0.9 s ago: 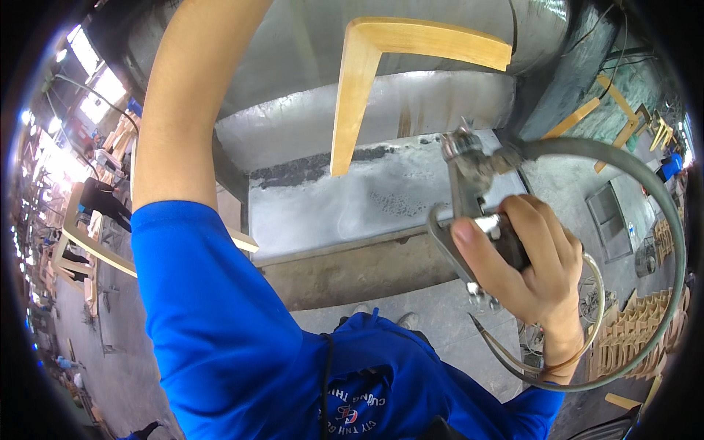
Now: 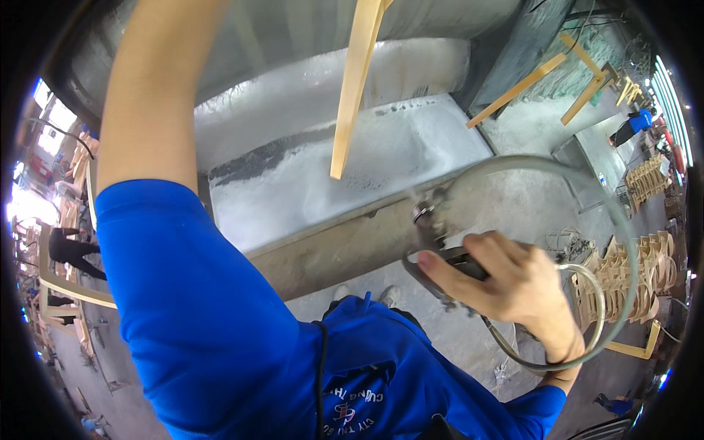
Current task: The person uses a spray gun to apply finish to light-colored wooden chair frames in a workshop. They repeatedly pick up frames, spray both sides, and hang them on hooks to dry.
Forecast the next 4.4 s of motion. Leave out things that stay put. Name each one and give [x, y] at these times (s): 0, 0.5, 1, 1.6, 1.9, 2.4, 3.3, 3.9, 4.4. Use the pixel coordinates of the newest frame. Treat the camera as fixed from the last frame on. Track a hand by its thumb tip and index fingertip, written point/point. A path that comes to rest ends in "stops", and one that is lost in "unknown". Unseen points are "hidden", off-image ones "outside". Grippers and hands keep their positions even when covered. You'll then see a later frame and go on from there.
metal spray gun with hose: [438, 242] [449, 249] [534, 235] [515, 146] [461, 189] [466, 244] [444, 274] [369, 279] [411, 277]
right hand: [465, 273]/[432, 258] [476, 274]/[438, 256] [526, 250]/[537, 225] [532, 145]/[513, 144] [466, 187]/[464, 181] [461, 255]/[474, 234] [442, 275]/[453, 266] [357, 288]/[376, 272] [395, 290]/[417, 279]

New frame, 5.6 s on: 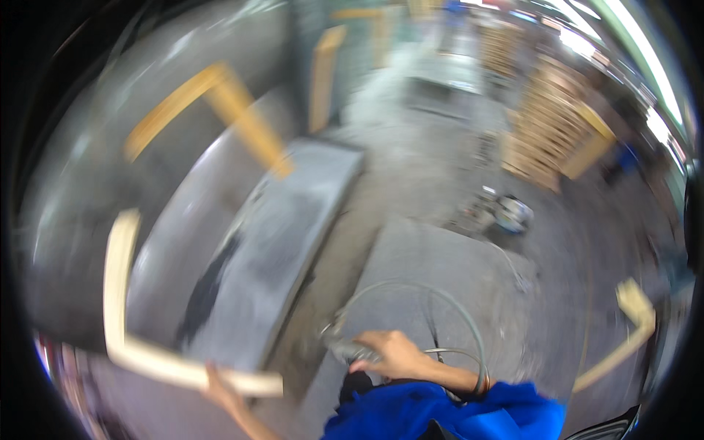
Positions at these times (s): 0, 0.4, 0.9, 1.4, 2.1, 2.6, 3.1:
metal spray gun with hose: [348, 349] [268, 368] [223, 218] [113, 251] [182, 359] [276, 313] [299, 294]
pale L-shaped wooden chair frame: [119, 346] [127, 428] [112, 414] [122, 388] [134, 390] [105, 358] [102, 317]
left hand: [207, 361]/[214, 365] [232, 386]/[222, 393] [216, 402]/[203, 405] [187, 405]/[179, 410] [134, 386]/[134, 389] [177, 364]/[171, 365] [171, 329]/[150, 314]
right hand: [350, 371]/[357, 342] [286, 390]/[281, 369] [221, 230]/[244, 245] [106, 258]/[139, 256] [215, 408]/[202, 348] [299, 363]/[308, 312] [305, 294]/[303, 304]

